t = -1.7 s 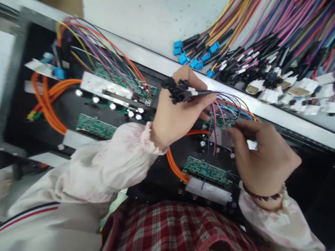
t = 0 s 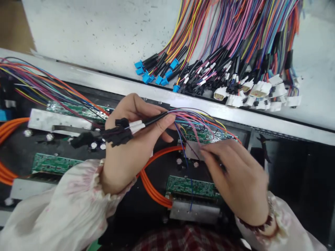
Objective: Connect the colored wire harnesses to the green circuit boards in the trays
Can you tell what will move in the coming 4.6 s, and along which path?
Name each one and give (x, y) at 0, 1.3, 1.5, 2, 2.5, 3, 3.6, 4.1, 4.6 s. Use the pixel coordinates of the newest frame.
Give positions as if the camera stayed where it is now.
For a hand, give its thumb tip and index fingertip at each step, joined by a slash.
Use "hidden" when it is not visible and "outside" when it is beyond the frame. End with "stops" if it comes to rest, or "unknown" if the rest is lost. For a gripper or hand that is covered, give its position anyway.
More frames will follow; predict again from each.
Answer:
wire harness with black connectors: (160, 117) (158, 118) (158, 121) (157, 123) (156, 123) (160, 118) (178, 115) (176, 118) (168, 113)
left hand: (179, 116)/(161, 120) (176, 117)/(160, 121) (177, 119)/(158, 119) (171, 119)/(157, 120) (170, 118)/(156, 120) (173, 119)/(162, 117) (174, 155)/(176, 121) (167, 138)/(174, 131) (178, 71)/(174, 84)
right hand: (207, 154)/(206, 153) (223, 153)/(222, 148) (215, 146)/(217, 142) (212, 144)/(212, 142) (213, 143)/(212, 143) (217, 169)/(218, 165) (239, 144)/(236, 142) (238, 147)/(237, 143) (241, 146)/(237, 143)

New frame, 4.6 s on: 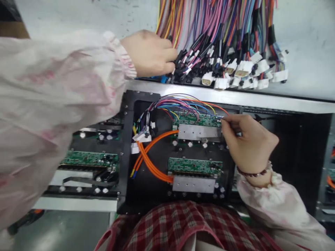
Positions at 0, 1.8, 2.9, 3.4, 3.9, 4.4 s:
wire harness with blue connector: hidden (161, 142) (134, 111) (124, 123) (123, 122) (118, 125)
left hand: (166, 65)/(164, 77) (168, 139)/(149, 132) (128, 116)/(116, 117) (128, 122)/(116, 118) (127, 121)/(114, 126) (131, 119)/(114, 128)
right hand: (226, 123)/(223, 122) (243, 162)/(234, 152) (165, 125)/(158, 124) (165, 120)/(159, 121) (165, 120)/(157, 122) (160, 122)/(158, 117)

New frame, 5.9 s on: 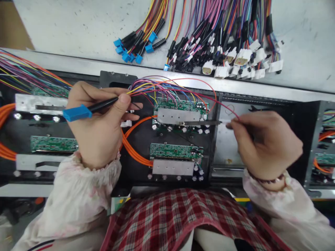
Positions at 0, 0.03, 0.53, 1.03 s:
wire harness with blue connector: (126, 94) (127, 94) (126, 98) (132, 90)
left hand: (135, 101)/(107, 100) (135, 101)/(107, 100) (137, 101)/(110, 101) (143, 107)/(134, 103)
right hand: (226, 128)/(227, 125) (224, 125)/(224, 122) (213, 120)/(211, 119) (224, 129)/(222, 129)

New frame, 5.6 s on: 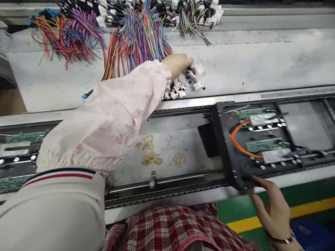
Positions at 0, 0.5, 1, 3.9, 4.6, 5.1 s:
wire harness with large white connector: (191, 71) (159, 91) (120, 116) (118, 123) (117, 118) (120, 119)
black tray with circuit boards: (258, 141) (165, 157) (143, 155) stops
right hand: (252, 193)/(254, 174) (153, 227)/(145, 214) (153, 120)/(156, 119) (153, 124)/(154, 124) (146, 124)/(147, 125) (145, 124)/(148, 125)

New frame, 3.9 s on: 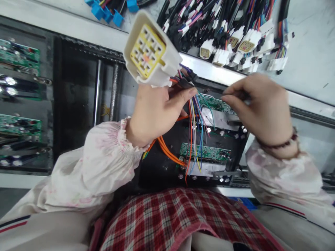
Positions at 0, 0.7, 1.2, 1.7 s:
wire harness with large white connector: (183, 82) (178, 72) (181, 75) (181, 73)
left hand: (194, 90)/(185, 80) (194, 82)/(184, 77) stops
right hand: (218, 102)/(220, 102) (213, 99)/(215, 101) (209, 97)/(214, 101) (208, 97)/(211, 101)

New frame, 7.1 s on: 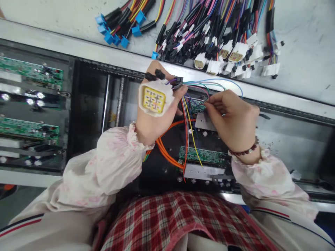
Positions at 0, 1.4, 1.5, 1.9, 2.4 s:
left hand: (187, 88)/(176, 98) (189, 86)/(175, 88) (188, 86)/(176, 89) (188, 85)/(181, 93) (187, 83)/(179, 91)
right hand: (209, 107)/(206, 106) (202, 107)/(200, 107) (202, 107)/(200, 107) (207, 117)/(208, 119) (241, 113)/(240, 111)

